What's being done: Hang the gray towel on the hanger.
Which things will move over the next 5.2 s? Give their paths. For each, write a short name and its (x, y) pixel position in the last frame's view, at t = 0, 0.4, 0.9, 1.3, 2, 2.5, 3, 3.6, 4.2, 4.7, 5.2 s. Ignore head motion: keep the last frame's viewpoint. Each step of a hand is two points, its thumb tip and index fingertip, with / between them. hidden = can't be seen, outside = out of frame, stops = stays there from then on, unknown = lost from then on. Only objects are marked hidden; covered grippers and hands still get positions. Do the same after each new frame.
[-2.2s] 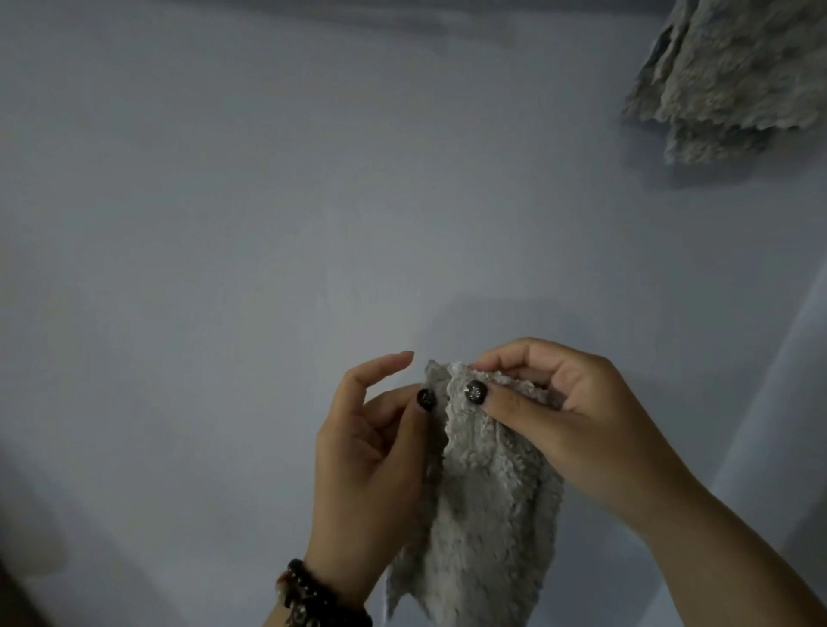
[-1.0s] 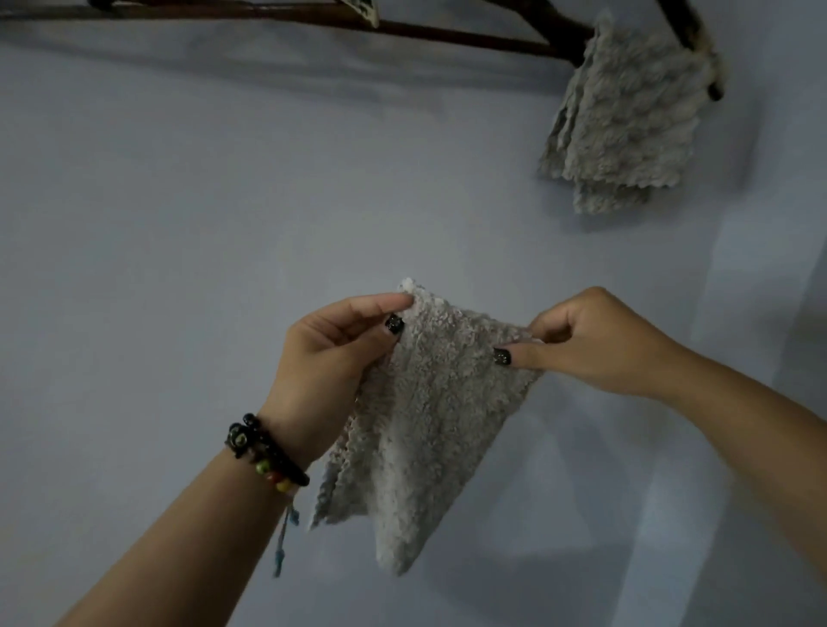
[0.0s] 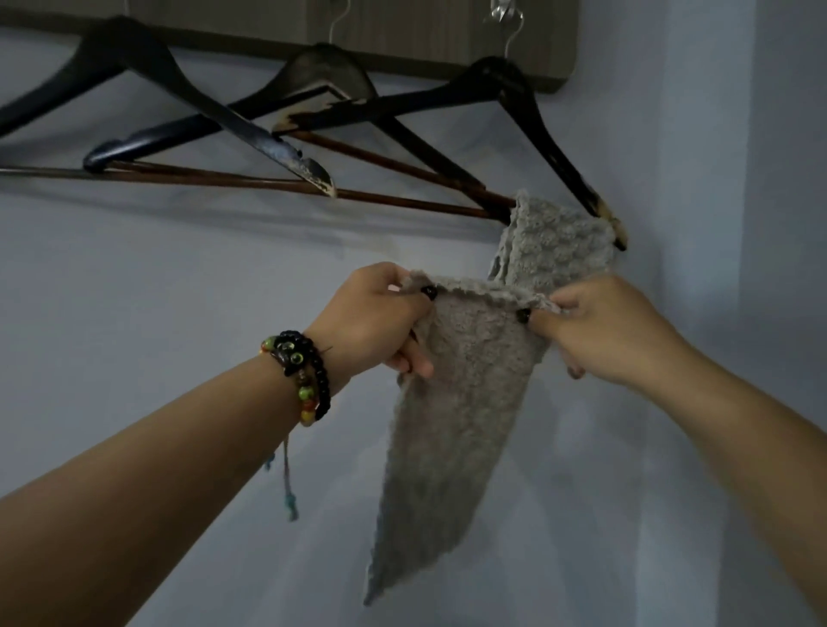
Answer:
gray textured towel: (452, 414) (507, 296) (525, 219) (501, 228) (537, 219) (522, 208) (492, 194) (469, 212) (509, 228) (469, 223) (464, 224)
gray textured towel: (556, 243) (556, 243) (556, 243) (556, 243) (556, 243) (556, 243) (556, 243) (556, 243) (556, 243) (556, 243) (537, 271)
black wooden hanger with chipped ends: (478, 123) (478, 123) (478, 103) (476, 107) (472, 66) (471, 95) (464, 66) (481, 107) (481, 107) (462, 113) (469, 119)
left hand: (426, 295)/(425, 302) (444, 152)/(440, 156) (420, 183)/(418, 150) (428, 148)/(454, 118) (483, 192)/(454, 166) (483, 182)/(466, 182) (421, 135)/(426, 122) (409, 155)/(428, 179) (482, 201)/(470, 223) (422, 194)/(407, 199) (409, 210)/(393, 198)
right hand: (533, 311)/(562, 341) (488, 268)/(498, 194) (508, 185)/(578, 88) (491, 155)/(535, 85) (471, 91)/(501, 145) (537, 163)/(544, 175) (526, 164)/(515, 176) (510, 217)/(504, 198) (534, 236)/(534, 232) (553, 225)/(577, 203) (504, 310)/(520, 261)

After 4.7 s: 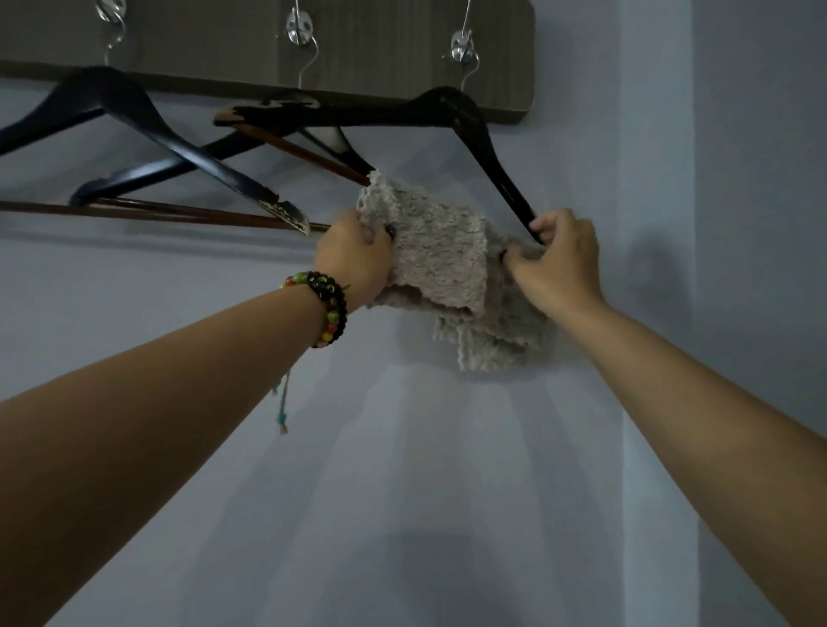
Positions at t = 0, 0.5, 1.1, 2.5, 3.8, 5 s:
gray textured towel: (426, 248) (424, 249) (477, 278) stops
gray textured towel: (504, 317) (510, 283) (577, 283) (603, 277) (501, 286) (557, 277)
black wooden hanger with chipped ends: (424, 145) (435, 149) (435, 149) (435, 149) (421, 141) (465, 154)
left hand: (385, 221)/(372, 226) (374, 236)/(359, 226) (542, 349)/(520, 364) (594, 339)/(602, 346) (424, 200)/(433, 180) (494, 229)/(489, 211)
right hand: (513, 247)/(535, 226) (471, 330)/(485, 283) (572, 286)/(566, 270) (658, 304)/(633, 304) (531, 317)/(528, 305) (561, 211)/(571, 179)

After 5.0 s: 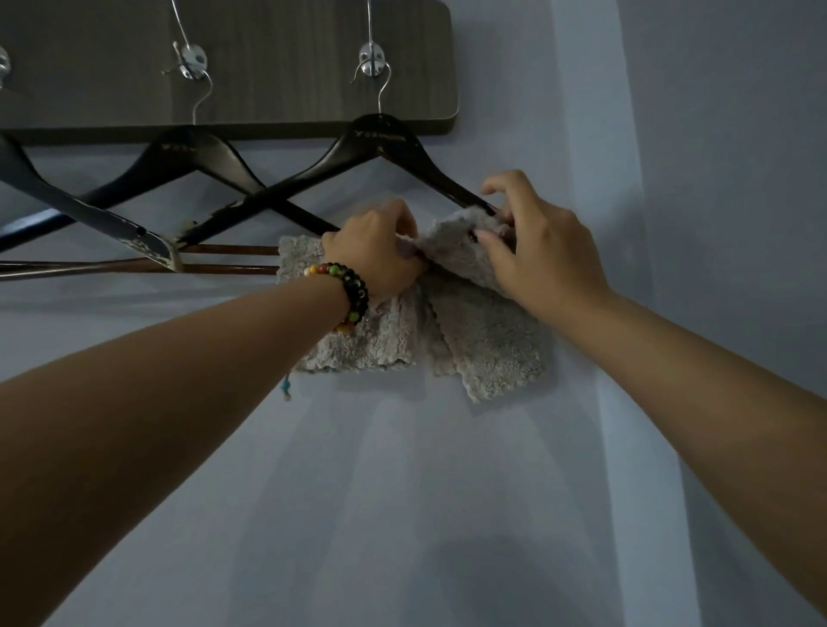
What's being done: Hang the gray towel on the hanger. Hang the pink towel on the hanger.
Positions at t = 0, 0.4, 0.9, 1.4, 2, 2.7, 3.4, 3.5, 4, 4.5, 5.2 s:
gray textured towel: (481, 304) (499, 292) (493, 297) (499, 271) (492, 284) (482, 288) (483, 308) (476, 311) (483, 306) stops
left hand: (421, 252)/(412, 233) (438, 241)/(439, 236) (464, 219)/(447, 230) (448, 235)/(436, 239) (446, 243)/(430, 251) (443, 233)/(453, 233) (462, 277)/(437, 254) (459, 284)/(434, 254) (407, 302)/(391, 216) outside/(15, 441) unknown
right hand: (481, 227)/(486, 190) (500, 190)/(497, 189) (469, 241)/(476, 222) (523, 188)/(505, 181) (569, 192)/(541, 179) (507, 287)/(496, 274) (517, 347)/(528, 363) (511, 355)/(522, 367) (479, 394)/(479, 312) outside/(292, 452) unknown

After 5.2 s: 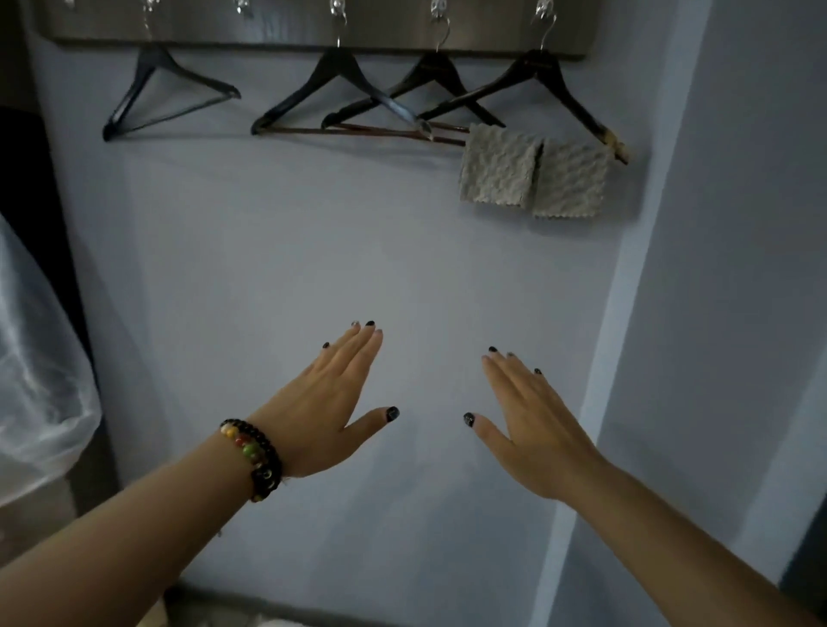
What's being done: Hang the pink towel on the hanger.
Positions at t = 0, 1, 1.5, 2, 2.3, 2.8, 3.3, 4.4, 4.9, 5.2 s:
left hand: (395, 405)/(377, 322) outside outside outside outside outside outside outside outside outside
right hand: (472, 410)/(489, 350) outside/(156, 609) outside/(19, 603) (7, 561)/(27, 532) (9, 591)/(31, 565) outside outside outside outside outside

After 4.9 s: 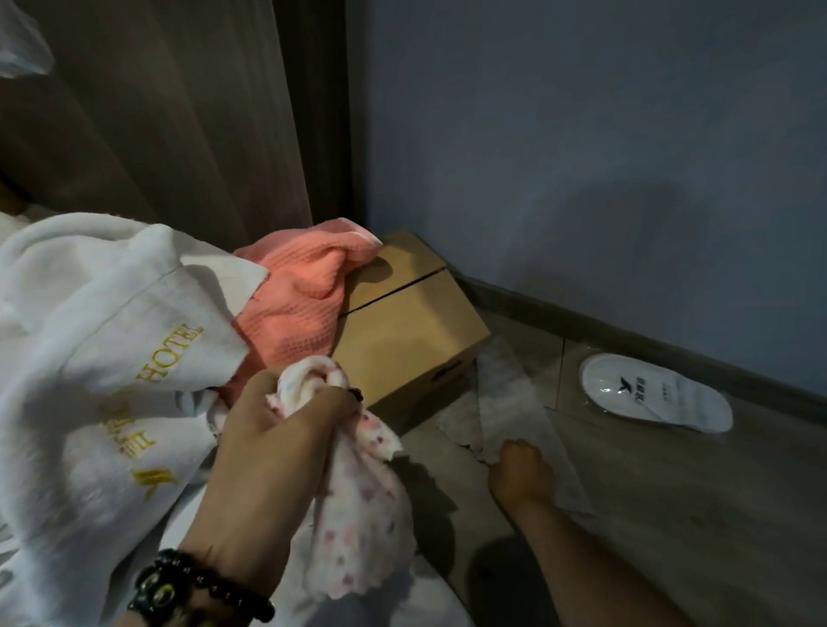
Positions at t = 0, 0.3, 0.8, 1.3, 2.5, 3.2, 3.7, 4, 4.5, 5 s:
gray textured towel: (510, 414) (529, 436) hidden hidden hidden hidden hidden hidden hidden hidden
pink dotted towel: (346, 478) (381, 504) hidden hidden hidden hidden hidden hidden hidden hidden
left hand: (361, 391)/(343, 369) (426, 411)/(415, 387) unknown
right hand: (499, 457)/(498, 457) (563, 392)/(558, 392) unknown

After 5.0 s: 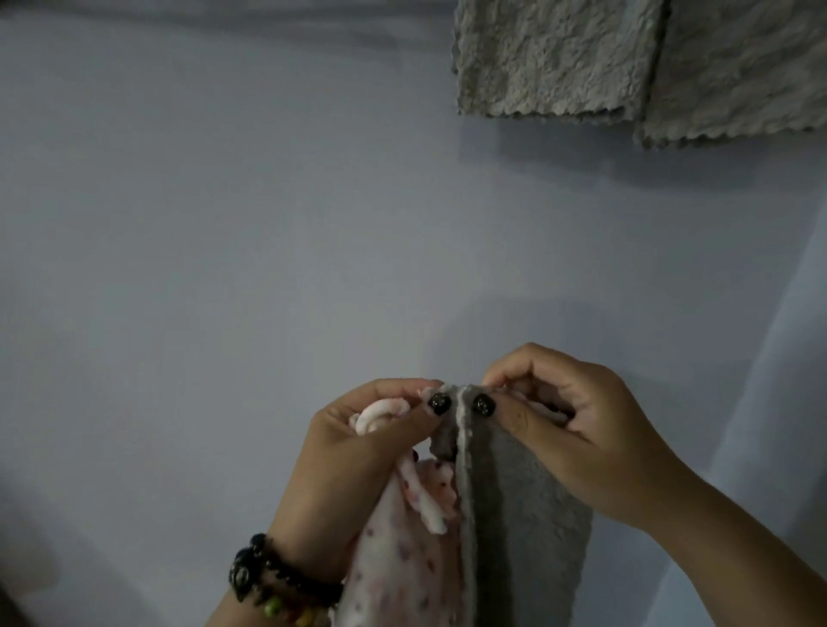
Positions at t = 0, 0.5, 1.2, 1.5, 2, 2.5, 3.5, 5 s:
gray textured towel: (519, 511) (455, 489) (399, 449) (454, 462) (476, 426) (511, 322) (367, 150) (363, 91)
pink dotted towel: (403, 530) (331, 511) (286, 468) (298, 471) (375, 475) (415, 397) (211, 86) (127, 91)
left hand: (447, 412)/(453, 398) (401, 403)/(370, 392) (331, 370)/(310, 371) (346, 377)/(343, 358) (387, 347)/(404, 344) (386, 249)/(406, 222) outside outside
right hand: (485, 400)/(485, 408) (411, 384)/(419, 383) (458, 403)/(486, 413) (472, 361)/(491, 333) (541, 314)/(541, 336) (515, 307)/(516, 218) (377, 83)/outside outside

